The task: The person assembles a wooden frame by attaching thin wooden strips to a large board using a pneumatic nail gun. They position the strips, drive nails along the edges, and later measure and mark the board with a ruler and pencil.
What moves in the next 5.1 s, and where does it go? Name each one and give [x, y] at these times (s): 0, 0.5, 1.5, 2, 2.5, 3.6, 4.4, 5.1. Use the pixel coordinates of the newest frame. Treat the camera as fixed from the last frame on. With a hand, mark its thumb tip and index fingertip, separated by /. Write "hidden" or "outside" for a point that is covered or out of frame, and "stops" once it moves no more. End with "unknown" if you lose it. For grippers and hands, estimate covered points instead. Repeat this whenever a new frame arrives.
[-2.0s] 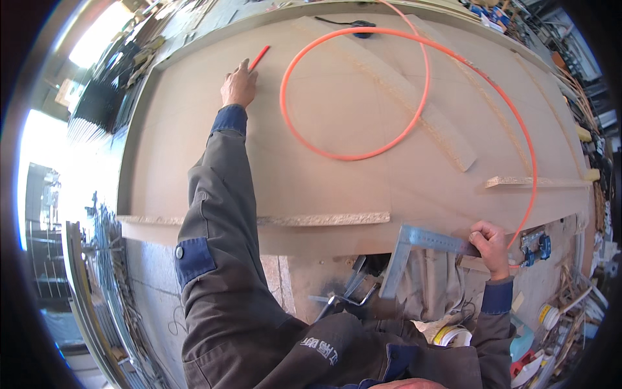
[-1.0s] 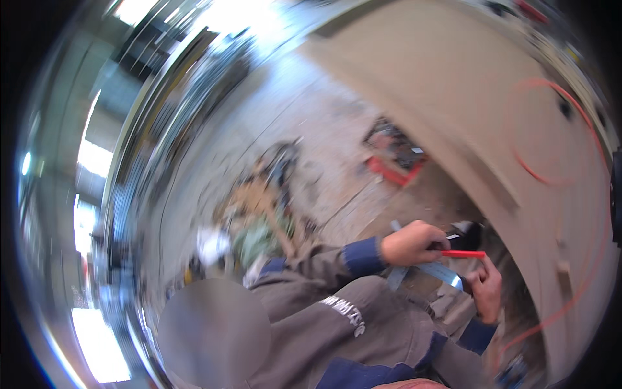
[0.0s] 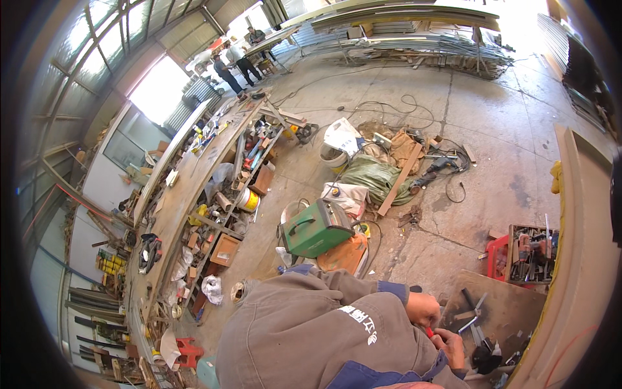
red carpenter pencil: [430, 333] [430, 340] outside outside outside outside outside outside
steel try square: [449, 320] [429, 315] outside stops
left hand: [425, 327]/[428, 327] [423, 325]/[421, 304] [515, 383]/[508, 381] [511, 385]/[516, 365] stops
right hand: [435, 337]/[434, 335] [427, 342]/[422, 345] outside outside outside outside outside outside

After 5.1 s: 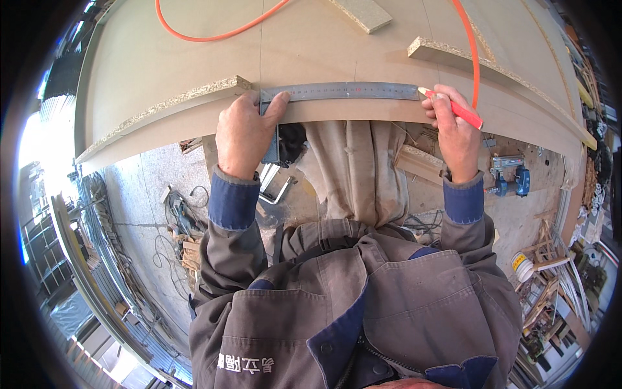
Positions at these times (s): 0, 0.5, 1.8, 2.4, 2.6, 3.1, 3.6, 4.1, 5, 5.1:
red carpenter pencil: [451, 106] [448, 109] [327, 60] [324, 62] [323, 63] [327, 67] [329, 68] [330, 73] [363, 81] [371, 89]
steel try square: [326, 91] [323, 91] [313, 91] [310, 91] [326, 112] [322, 147] [325, 151] [326, 153] [326, 160] [328, 163]
left hand: [287, 97]/[260, 112] [285, 96]/[259, 113] [289, 96]/[266, 112] [291, 97]/[267, 114] [302, 119]/[279, 130] [296, 159]/[291, 167] [295, 162]/[296, 172] [297, 164]/[298, 173] [290, 172]/[296, 178] [289, 176]/[295, 181]
right hand: [438, 95]/[432, 91] [435, 98]/[429, 95] [303, 59]/[306, 74] [300, 61]/[303, 77] [300, 62]/[305, 78] [305, 65]/[307, 77] [306, 64]/[307, 74] [305, 73]/[306, 74] [345, 73]/[337, 72] [355, 80]/[347, 77]

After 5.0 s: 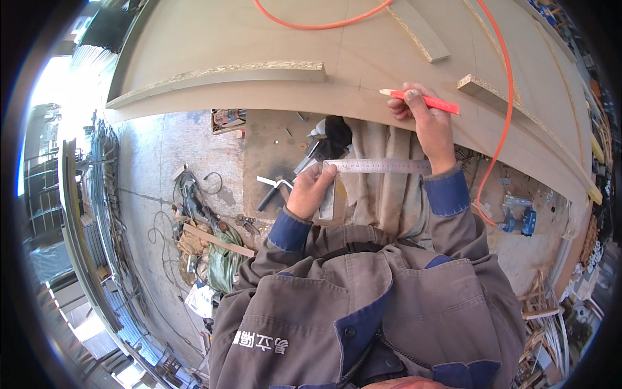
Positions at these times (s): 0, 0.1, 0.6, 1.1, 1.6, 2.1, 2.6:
red carpenter pencil: [421, 100] [426, 108] [431, 118] [508, 189] [530, 109] [460, 56] [550, 201]
steel try square: [364, 166] [366, 169] [352, 181] [335, 168] stops
long chipboard strip: [535, 131] [535, 131] [535, 131] [535, 131] [537, 126] [402, 70] [316, 55]
left hand: [334, 168]/[335, 176] [331, 170]/[334, 178] [319, 186]/[318, 193] [300, 179]/[294, 180] [313, 195]/[311, 191] [291, 40]/[288, 22] [246, 54]/[250, 45]
right hand: [409, 90]/[400, 88] [416, 98]/[407, 94] [428, 106]/[411, 106] [504, 172]/[495, 161] [529, 112]/[528, 99] [453, 56]/[452, 49] [539, 185]/[536, 177]

